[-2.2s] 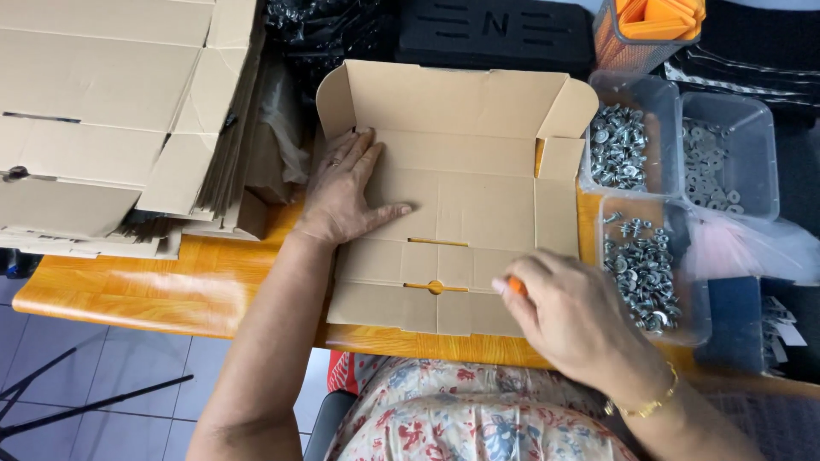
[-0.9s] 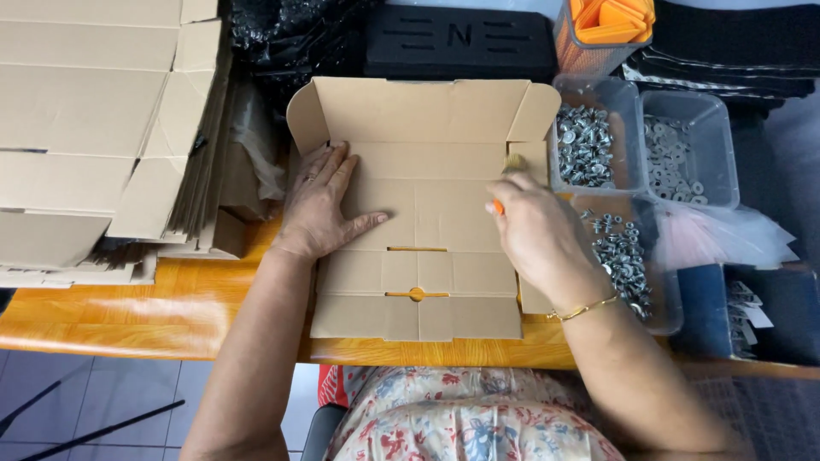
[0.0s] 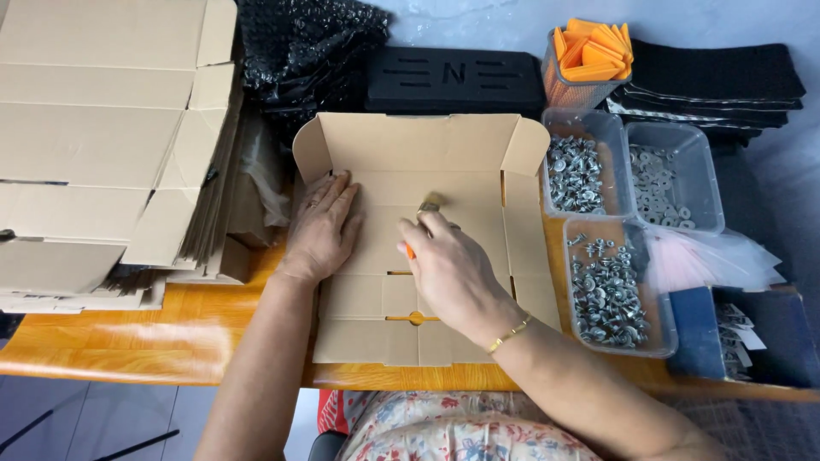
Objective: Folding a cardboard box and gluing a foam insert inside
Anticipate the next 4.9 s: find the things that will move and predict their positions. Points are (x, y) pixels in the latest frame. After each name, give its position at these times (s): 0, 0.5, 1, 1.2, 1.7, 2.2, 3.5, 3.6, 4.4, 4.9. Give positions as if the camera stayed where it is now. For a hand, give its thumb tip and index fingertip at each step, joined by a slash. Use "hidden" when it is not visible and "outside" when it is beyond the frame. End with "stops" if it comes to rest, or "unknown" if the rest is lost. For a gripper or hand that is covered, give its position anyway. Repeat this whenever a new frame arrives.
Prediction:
paintbrush with orange-tipped handle: (422, 224) (400, 202) (498, 270) (483, 305) (400, 346) (467, 315) (627, 187) (621, 180) (592, 191) (592, 191)
left hand: (361, 218)/(355, 185) (336, 195)/(351, 180) (359, 213)/(355, 190) (361, 221)/(354, 188) (359, 220)/(355, 189) (361, 252)/(347, 220) (371, 368)/(390, 304) (370, 367)/(389, 302) (323, 348)/(349, 327) (285, 312)/(269, 282)
right hand: (403, 249)/(398, 232) (389, 239)/(381, 234) (473, 270)/(477, 266) (466, 315)/(470, 306) (421, 351)/(403, 334) (471, 322)/(463, 304) (621, 220)/(622, 192) (616, 210)/(616, 180) (489, 365)/(475, 316) (505, 326)/(479, 308)

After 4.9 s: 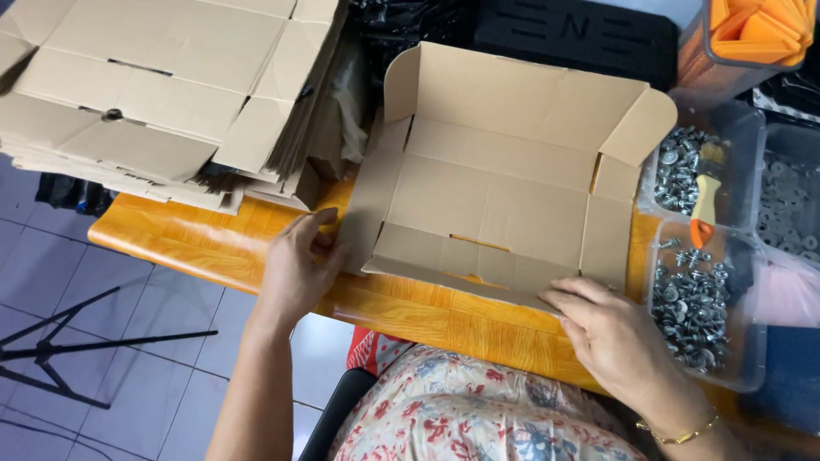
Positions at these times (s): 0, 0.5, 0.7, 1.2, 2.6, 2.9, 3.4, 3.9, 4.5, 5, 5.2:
brown cardboard box: (489, 192) (489, 184) (486, 186) (488, 196) (497, 201) (494, 200) (498, 196) (500, 193) (509, 170) (508, 164) (510, 162)
left hand: (346, 246)/(336, 214) (344, 264)/(360, 217) (330, 250)/(357, 240) (375, 222)/(368, 218) (439, 273)/(423, 236) (437, 259)/(424, 223) (429, 227)/(421, 225) (430, 228)/(419, 230) (425, 242)/(422, 219) (434, 215)/(435, 191) (438, 210)/(432, 195)
right hand: (568, 314)/(544, 289) (564, 305)/(561, 280) (557, 314)/(549, 291) (561, 322)/(548, 303) (606, 291)/(607, 282) (566, 268)/(574, 263) (522, 257)/(519, 255) (502, 356)/(515, 257) (536, 251)/(537, 240) (532, 228)/(544, 219) (506, 262)/(537, 235)

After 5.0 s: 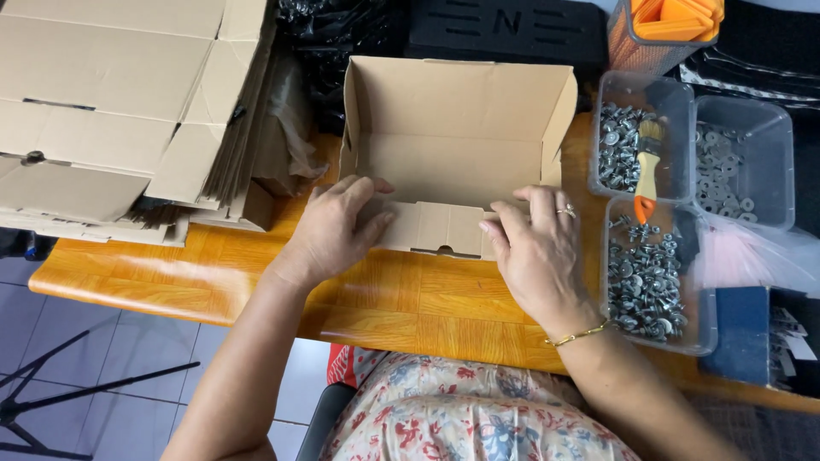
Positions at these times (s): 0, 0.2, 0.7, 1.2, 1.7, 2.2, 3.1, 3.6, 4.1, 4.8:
brown cardboard box: (455, 164) (456, 161) (457, 164) (461, 158) (458, 161) (459, 158) (461, 164) (450, 177) (449, 189) (448, 203)
left hand: (389, 222)/(387, 198) (392, 216)/(384, 202) (418, 258)/(386, 236) (425, 253)/(415, 237) (426, 246)/(431, 246) (421, 243)/(418, 239) (370, 151)/(347, 127) (359, 166)/(345, 140) (357, 172)/(348, 142) (368, 147)/(347, 116)
right hand: (486, 224)/(497, 213) (464, 261)/(491, 230) (485, 259)/(491, 257) (474, 255)/(487, 254) (479, 256)/(487, 248) (482, 258)/(494, 245) (476, 264)/(495, 243) (524, 222)/(557, 169) (542, 211)/(573, 168) (543, 222)/(573, 173)

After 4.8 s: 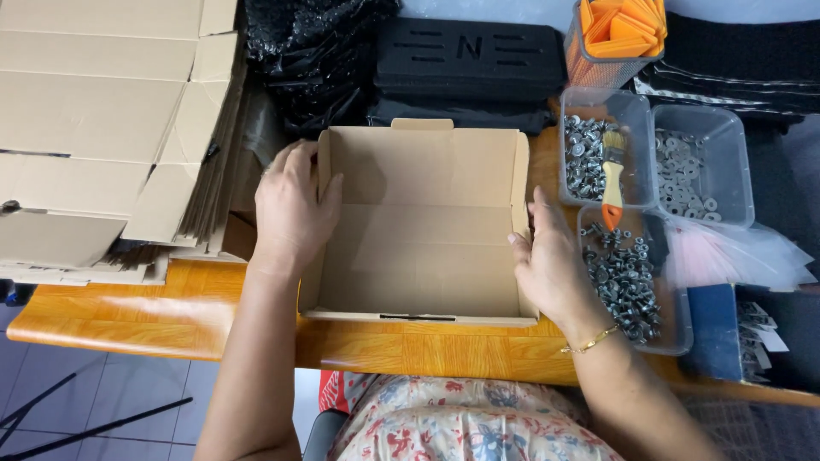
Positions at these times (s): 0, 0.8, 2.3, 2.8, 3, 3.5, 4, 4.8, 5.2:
brown cardboard box: (422, 224) (405, 230) (409, 237) (421, 236) (428, 232) (427, 253) (431, 256) (448, 263) (432, 246)
left hand: (339, 176)/(316, 149) (511, 193)/(493, 202) (309, 221)/(299, 216) (331, 224)/(328, 203) (325, 218)/(322, 223) (320, 213)/(321, 206) (342, 227)/(337, 214) (315, 200)/(319, 192) (281, 198)/(281, 193)
right hand: (514, 236)/(538, 187) (506, 236)/(509, 222) (507, 242)/(496, 223) (493, 254)/(488, 213) (447, 239)/(419, 219) (341, 176)/(318, 157) (338, 175)/(330, 165) (345, 241)/(342, 240) (350, 267)/(360, 264)

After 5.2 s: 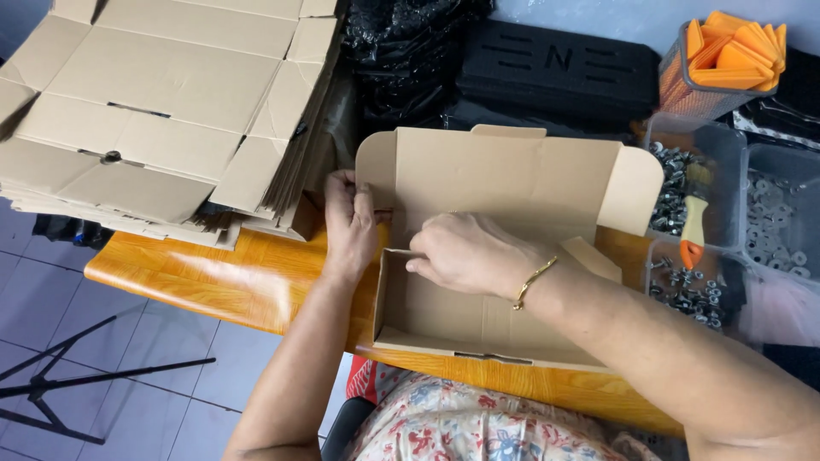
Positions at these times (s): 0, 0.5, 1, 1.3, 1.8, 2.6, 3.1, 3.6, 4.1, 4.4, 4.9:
brown cardboard box: (497, 254) (496, 241) (502, 225) (495, 217) (490, 236) (496, 233) (490, 226) (498, 218) (517, 197) (520, 202) (504, 214)
left hand: (352, 183)/(352, 178) (369, 198)/(361, 183) (413, 205)/(386, 189) (400, 192)/(391, 159) (400, 214)/(394, 174) (415, 233)/(375, 163) (396, 241)/(398, 221) (399, 214)/(405, 197) (422, 194)/(411, 172) (406, 204)/(411, 177) (408, 208)/(402, 175)
right hand: (418, 262)/(425, 260) (493, 167)/(509, 136) (508, 151)/(515, 118) (594, 167)/(653, 133) (588, 226)/(618, 197) (593, 209)/(629, 136) (593, 225)/(573, 230) (583, 227)/(585, 216) (577, 247)/(588, 221) (596, 220)/(595, 215) (623, 90)/(630, 55)

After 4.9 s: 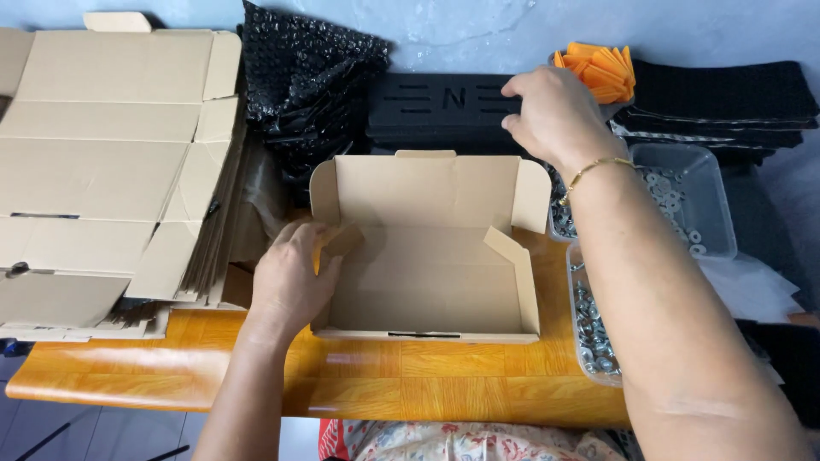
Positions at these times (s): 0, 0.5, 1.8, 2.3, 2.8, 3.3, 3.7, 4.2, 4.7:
black foam insert sheet: (720, 92) (720, 92) (748, 86) (745, 87) (753, 35) (622, 124) (472, 226) (412, 233) (404, 252)
left hand: (335, 260)/(325, 230) (358, 221)/(348, 193) (369, 225)/(363, 203) (376, 230)/(369, 207) (378, 212)/(370, 195) (380, 165)/(429, 178) (368, 217)/(368, 198) (359, 201)/(349, 196) (340, 187)/(346, 193)
right hand: (505, 123)/(505, 92) (485, 137)/(482, 104) (636, 139)/(651, 101) (652, 96)/(654, 106) outside unknown

